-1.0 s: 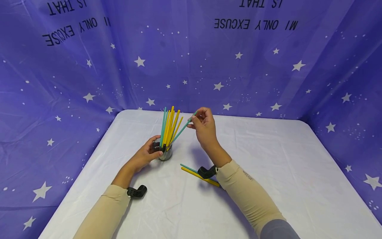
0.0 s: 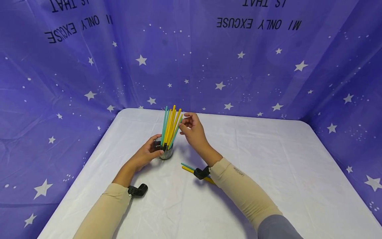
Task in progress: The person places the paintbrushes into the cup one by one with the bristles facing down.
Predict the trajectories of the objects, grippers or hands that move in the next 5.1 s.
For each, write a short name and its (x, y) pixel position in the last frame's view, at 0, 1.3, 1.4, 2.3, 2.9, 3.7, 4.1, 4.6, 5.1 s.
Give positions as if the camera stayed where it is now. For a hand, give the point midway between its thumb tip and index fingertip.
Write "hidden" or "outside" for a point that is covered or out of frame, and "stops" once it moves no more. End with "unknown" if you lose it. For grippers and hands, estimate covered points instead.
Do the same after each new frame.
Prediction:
teal paintbrush: (193, 169) (193, 169) (193, 169) (204, 174) (204, 172) (203, 162) (203, 160) (200, 159) (192, 151)
right hand: (180, 120) (185, 164) (185, 165) (184, 167) (186, 166) (188, 149) (190, 138) (190, 135) (191, 125)

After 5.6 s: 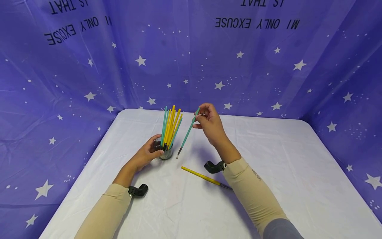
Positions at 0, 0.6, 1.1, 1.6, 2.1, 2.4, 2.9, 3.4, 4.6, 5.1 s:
teal paintbrush: (187, 134) (182, 129) (175, 134) stops
yellow paintbrush: (207, 179) (207, 179) (207, 179) (207, 179) (207, 179) (207, 179) (207, 179) (206, 178) (205, 169) (195, 156)
right hand: (197, 112) (194, 110) (182, 117) (180, 119) (184, 130) (183, 146) (184, 164) (185, 171) (187, 151) (191, 130)

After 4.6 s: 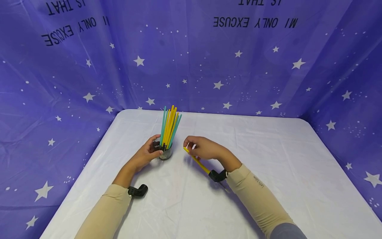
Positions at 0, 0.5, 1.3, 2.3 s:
yellow paintbrush: (205, 169) (194, 156) (183, 129) (171, 134)
right hand: (186, 151) (190, 129) (191, 104) (178, 115)

